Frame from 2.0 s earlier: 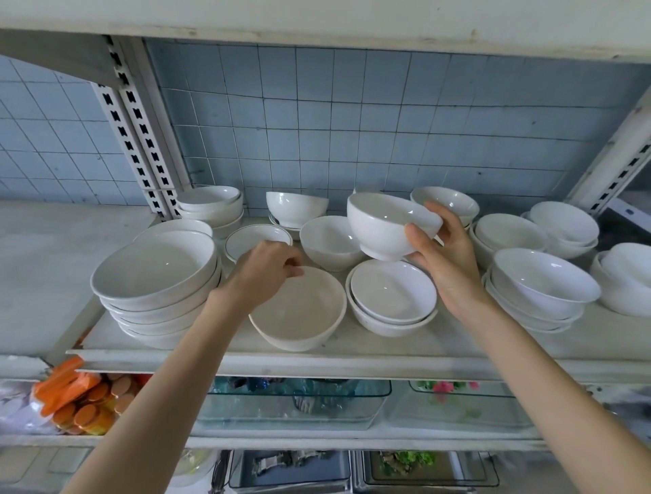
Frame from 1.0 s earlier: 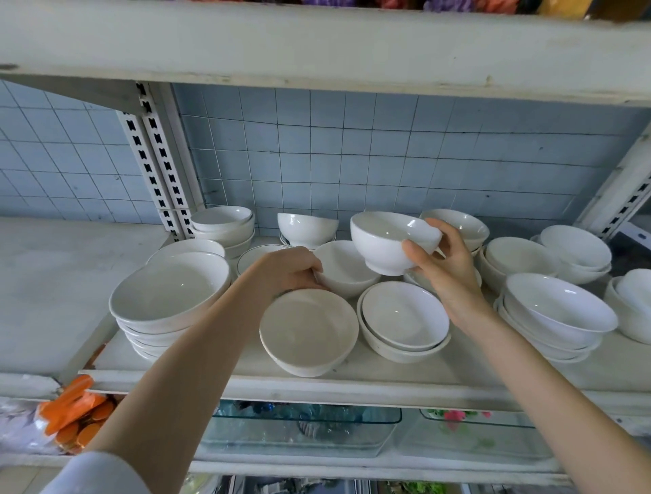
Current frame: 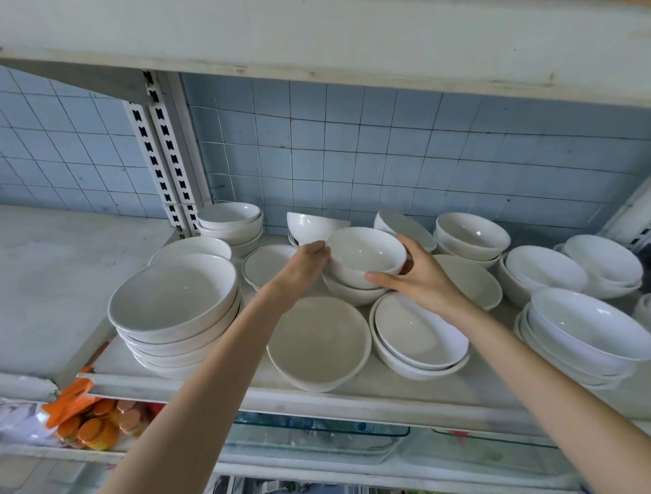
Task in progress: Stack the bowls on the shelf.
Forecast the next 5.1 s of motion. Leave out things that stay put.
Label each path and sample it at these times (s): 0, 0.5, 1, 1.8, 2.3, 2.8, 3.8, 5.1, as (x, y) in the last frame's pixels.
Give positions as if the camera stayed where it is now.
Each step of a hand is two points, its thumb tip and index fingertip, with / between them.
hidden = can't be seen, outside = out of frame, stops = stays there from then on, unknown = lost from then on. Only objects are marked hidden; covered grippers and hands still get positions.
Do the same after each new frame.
white footed bowl: (364, 258) (361, 261) (361, 261) (362, 260) (361, 261) (362, 260) (362, 260) (360, 276)
white footed bowl: (404, 231) (404, 231) (404, 231) (402, 231) (403, 230) (401, 233) (397, 203) (363, 245)
left hand: (327, 250)/(330, 260) (322, 255)/(325, 264) (362, 281)/(338, 249) (372, 282)/(334, 243) (372, 283)/(327, 240) (372, 283)/(333, 242) (369, 282)/(334, 241) (369, 285)/(340, 242)
right hand: (366, 278)/(382, 235) (362, 280)/(376, 244) (373, 271)/(383, 243) (411, 253)/(404, 240) (416, 254)/(404, 254) (406, 240)/(405, 237) (412, 204)/(411, 195) (382, 264)/(376, 259)

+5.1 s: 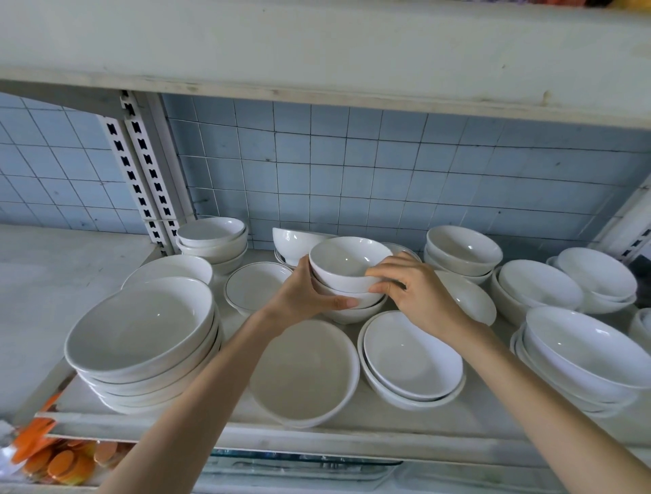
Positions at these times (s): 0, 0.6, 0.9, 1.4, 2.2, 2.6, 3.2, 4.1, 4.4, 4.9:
white footed bowl: (300, 244) (300, 244) (300, 244) (300, 244) (300, 244) (300, 244) (297, 245) (296, 219) (316, 211) (353, 244)
left hand: (358, 306)/(328, 259) (348, 296)/(329, 259) (346, 296)/(332, 258) (355, 288)/(332, 252) (347, 290)/(332, 257) (296, 312)/(298, 294) (270, 352)/(292, 317) (274, 358)/(295, 315) stops
right hand: (371, 283)/(365, 277) (363, 276)/(368, 254) (366, 279)/(369, 251) (364, 282)/(374, 248) (352, 231)/(352, 215) (321, 235)/(317, 227) (300, 248)/(300, 246) (312, 216)/(308, 214) (335, 209)/(328, 204) (377, 250)/(368, 241)

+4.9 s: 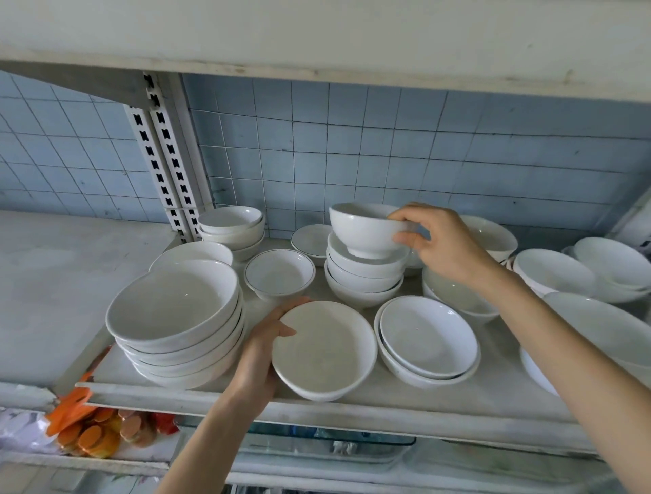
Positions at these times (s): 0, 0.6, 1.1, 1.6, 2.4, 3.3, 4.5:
large cream bowl: (324, 350) (324, 351) (323, 351) (321, 353) (345, 338) (139, 252) (167, 290)
left hand: (294, 332)/(316, 301) (294, 333)/(317, 304) (303, 326)/(302, 302) (330, 414)/(299, 321) (351, 396)/(304, 301) (83, 278)/(111, 214) (129, 336)/(152, 259)
right hand: (393, 235)/(385, 227) (389, 256)/(383, 248) (384, 262)/(378, 245) (346, 394)/(339, 325) (385, 389)/(398, 289) (124, 272)/(193, 219) (135, 328)/(206, 260)

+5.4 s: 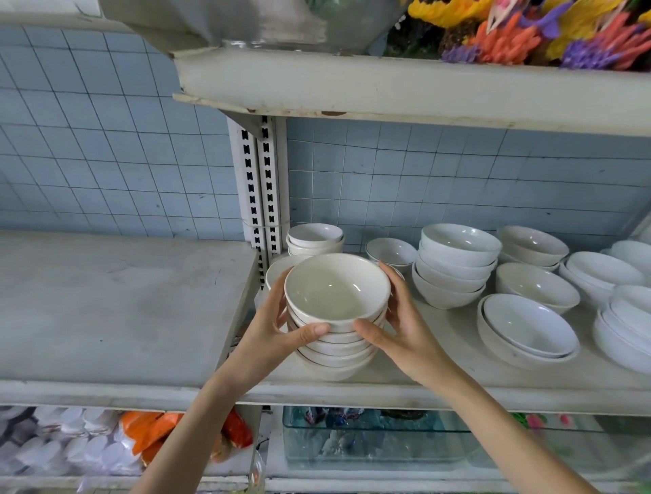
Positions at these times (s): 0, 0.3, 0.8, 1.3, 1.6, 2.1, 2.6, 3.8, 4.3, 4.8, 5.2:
small white bowl: (315, 235) (315, 235) (315, 235) (316, 235) (316, 235) (317, 236) (317, 234) (378, 214) (502, 235) outside outside
left hand: (337, 326)/(312, 266) (332, 327)/(309, 266) (282, 248)/(278, 236) (315, 250)/(297, 237) (311, 256)/(306, 237) (322, 250)/(297, 231) (322, 244)/(306, 221) (380, 226)/(358, 187) (523, 254)/(471, 201) outside outside
right hand: (351, 321)/(371, 261) (358, 317)/(370, 261) (386, 244)/(379, 229) (326, 241)/(341, 223) (318, 244)/(328, 231) (321, 248)/(334, 225) (323, 253)/(329, 230) (391, 228)/(398, 196) (557, 258)/(516, 216) outside outside

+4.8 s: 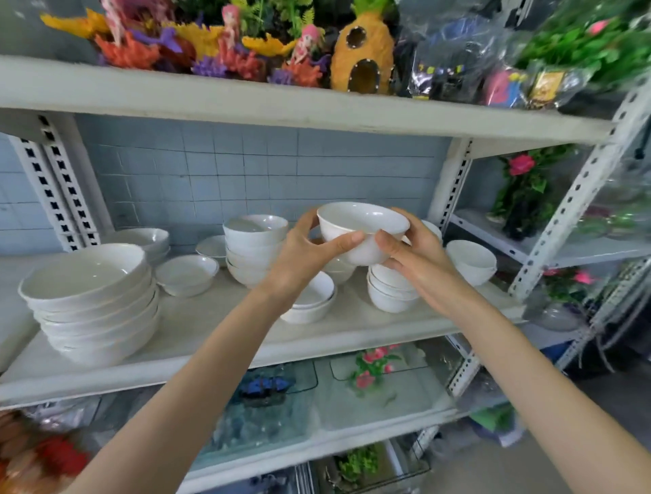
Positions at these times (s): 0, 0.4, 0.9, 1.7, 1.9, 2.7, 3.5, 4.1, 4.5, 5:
small white bowl: (362, 230) (404, 218) (417, 223) (436, 229) (434, 229) (440, 223) stops
straight-sided white bowl: (384, 241) (384, 241) (384, 241) (384, 241) (384, 241) (384, 241) (384, 242) (416, 222) (443, 252) (434, 275)
left hand: (367, 236)/(342, 213) (400, 237)/(381, 217) (416, 251)/(389, 230) (416, 261)/(388, 244) (414, 267)/(385, 248) (415, 297)/(380, 252) (417, 299)/(373, 255) (419, 300)/(380, 254) (414, 303)/(373, 261) (409, 303)/(373, 259)
right hand: (372, 236)/(372, 217) (412, 228)/(411, 212) (418, 250)/(415, 227) (416, 264)/(411, 241) (415, 268)/(412, 240) (427, 236)/(419, 225) (399, 258)/(402, 258) (428, 219)/(431, 221) (456, 253)/(457, 253) (446, 283)/(444, 288)

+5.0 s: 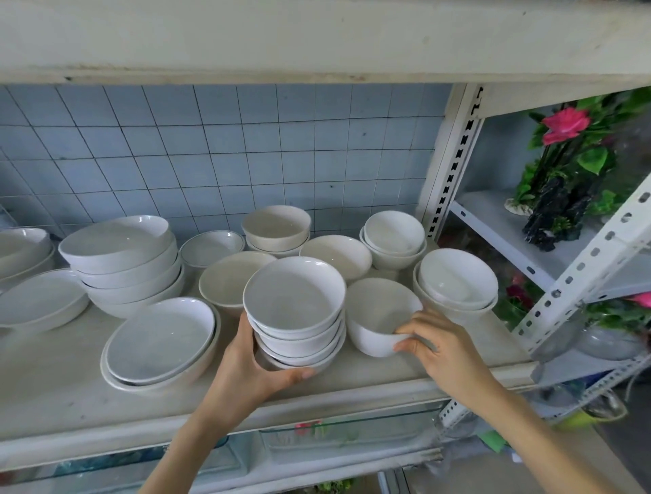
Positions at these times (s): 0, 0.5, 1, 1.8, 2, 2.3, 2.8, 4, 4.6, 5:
straight-sided white bowl: (394, 233) (394, 233) (394, 233) (389, 234) (389, 236) (395, 230) (395, 238) (384, 300) stops
right hand: (393, 337)/(395, 339) (395, 336)/(382, 318) (388, 253)/(380, 242) (386, 256)/(406, 251) (391, 246)/(400, 248) (401, 227)/(398, 226) (414, 239)/(406, 234) (395, 331)/(394, 327) (390, 343)/(389, 317) (431, 300)/(429, 282)

